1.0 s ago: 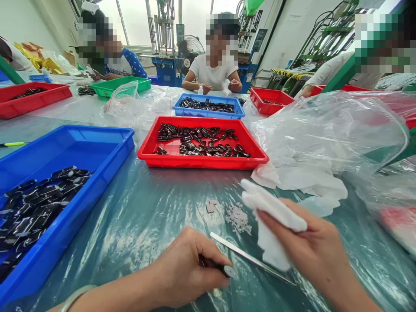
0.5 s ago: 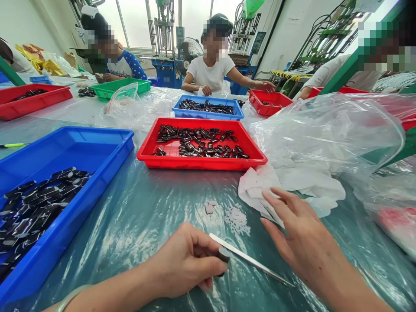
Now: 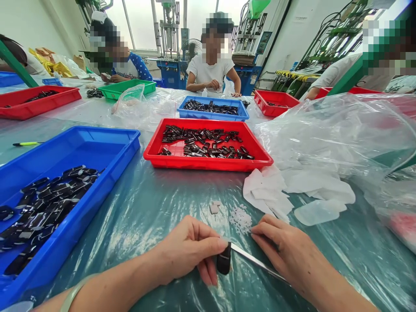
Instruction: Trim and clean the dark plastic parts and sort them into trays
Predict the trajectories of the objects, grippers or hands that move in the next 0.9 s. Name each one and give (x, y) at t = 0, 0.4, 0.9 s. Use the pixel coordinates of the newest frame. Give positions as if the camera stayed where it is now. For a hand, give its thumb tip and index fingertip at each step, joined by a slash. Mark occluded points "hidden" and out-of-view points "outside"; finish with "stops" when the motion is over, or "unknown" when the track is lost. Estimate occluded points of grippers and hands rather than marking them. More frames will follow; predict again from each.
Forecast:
black plastic part: (224, 259) (224, 262) (227, 268)
left hand: (230, 242)/(230, 267) (236, 279)/(236, 271) (235, 284)/(235, 294)
right hand: (256, 230)/(254, 242) (254, 232)/(260, 248) (238, 266)/(245, 280)

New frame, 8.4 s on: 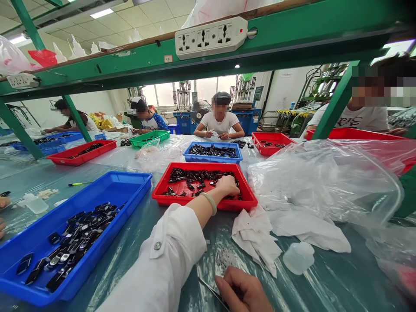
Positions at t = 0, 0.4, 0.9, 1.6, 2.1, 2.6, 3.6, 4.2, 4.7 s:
metal tweezers: (216, 296) (215, 299) (214, 305) (212, 301) (211, 301) (212, 301) hidden (220, 307) (220, 307)
handful of black plastic parts: (230, 181) (218, 171) (183, 224) (179, 238) (176, 236) stops
black plastic part: hidden hidden hidden hidden hidden (160, 252) (210, 281) (200, 270) (197, 274)
left hand: (237, 189)/(234, 185) (225, 175)/(222, 172) (184, 232)/(192, 218) (172, 236)/(172, 218) (168, 238)/(160, 242) (166, 260)/(164, 252) (213, 267)/(212, 277) (208, 272)/(206, 273) (204, 282)/(208, 279)
right hand: (216, 273)/(231, 297) (215, 274)/(233, 299) (215, 274)/(231, 302) (214, 275)/(232, 302) (213, 276)/(231, 303) (214, 276)/(232, 303) (217, 286)/(209, 265) (234, 256)/(230, 248) (237, 253)/(231, 252)

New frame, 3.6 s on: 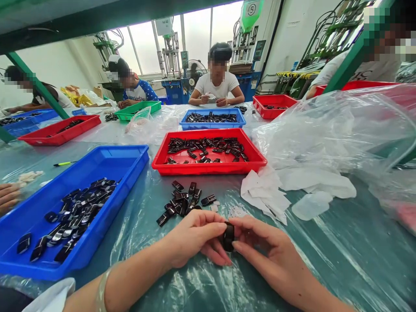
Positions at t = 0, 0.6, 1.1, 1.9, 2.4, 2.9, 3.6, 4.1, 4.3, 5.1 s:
small translucent squeeze bottle: (311, 205) (311, 205) (311, 205) (311, 205) (302, 199) (249, 225) (246, 233) (247, 235) stops
black plastic part: (228, 237) (215, 229) (211, 232) (215, 234) (226, 244) (226, 251) (228, 253) (229, 253) (229, 253) (230, 257)
left hand: (232, 224)/(229, 233) (225, 229)/(221, 230) (220, 238)/(223, 235) (221, 239)/(224, 241) (234, 256)/(230, 250) (232, 266)/(234, 261) (234, 269)/(235, 268) (232, 267)/(235, 267) (233, 266)/(237, 266) (236, 272)/(236, 272)
right hand: (236, 240)/(225, 223) (250, 213)/(244, 206) (251, 210)/(244, 210) (329, 201)/(363, 179) (284, 203)/(286, 194) (263, 221)/(243, 210) (261, 223)/(239, 221) (265, 224)/(242, 223) (263, 225)/(243, 225) (264, 235)/(242, 232)

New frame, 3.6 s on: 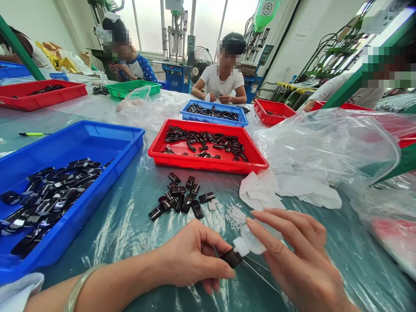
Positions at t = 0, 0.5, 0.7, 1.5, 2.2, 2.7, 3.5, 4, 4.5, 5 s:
small translucent squeeze bottle: (256, 238) (257, 241) (257, 243) (258, 245) (257, 239) (298, 207) (306, 213) stops
black plastic part: (231, 257) (232, 257) (232, 257) (233, 261) (232, 265) (228, 262) (223, 247) (225, 252) (219, 253) (219, 251)
left hand: (239, 277)/(237, 273) (237, 274)/(236, 272) (238, 273)/(238, 270) (240, 279)/(236, 277) (241, 284)/(239, 277) (237, 283)/(240, 265) (235, 249)/(232, 254) (232, 262)/(232, 262) (223, 267)/(232, 267) (223, 262)/(232, 267)
right hand: (271, 229)/(249, 225) (274, 231)/(252, 228) (274, 232)/(252, 230) (274, 242)/(250, 236) (270, 231)/(250, 225) (288, 205)/(285, 205) (307, 197)/(340, 179) (218, 199)/(212, 204) (236, 236)/(226, 239) (237, 259)/(221, 255)

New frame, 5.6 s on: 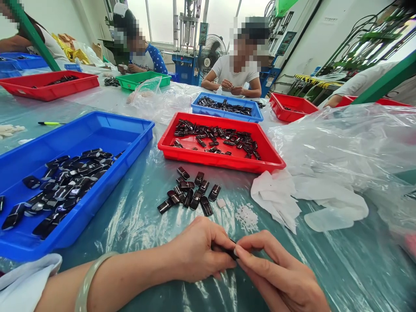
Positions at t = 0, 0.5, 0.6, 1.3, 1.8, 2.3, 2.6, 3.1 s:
right hand: (249, 264)/(228, 253) (244, 265)/(227, 256) (245, 261)/(228, 253) (244, 218)/(242, 226) (250, 243)/(244, 242) (243, 256)/(235, 256) (246, 258)/(233, 254) (248, 257)/(233, 254)

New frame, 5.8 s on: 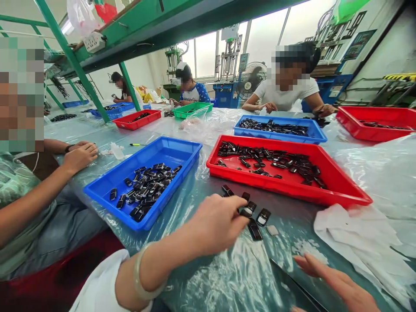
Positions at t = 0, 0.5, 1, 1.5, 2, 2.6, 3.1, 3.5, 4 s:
metal tweezers: (299, 287) (308, 296) (318, 305) outside outside outside stops
small translucent squeeze bottle: outside outside outside outside outside outside outside (361, 271) (350, 283)
black plastic part: hidden hidden (220, 212) (278, 285) (305, 281) (291, 271) (304, 275) (308, 285) (310, 292)

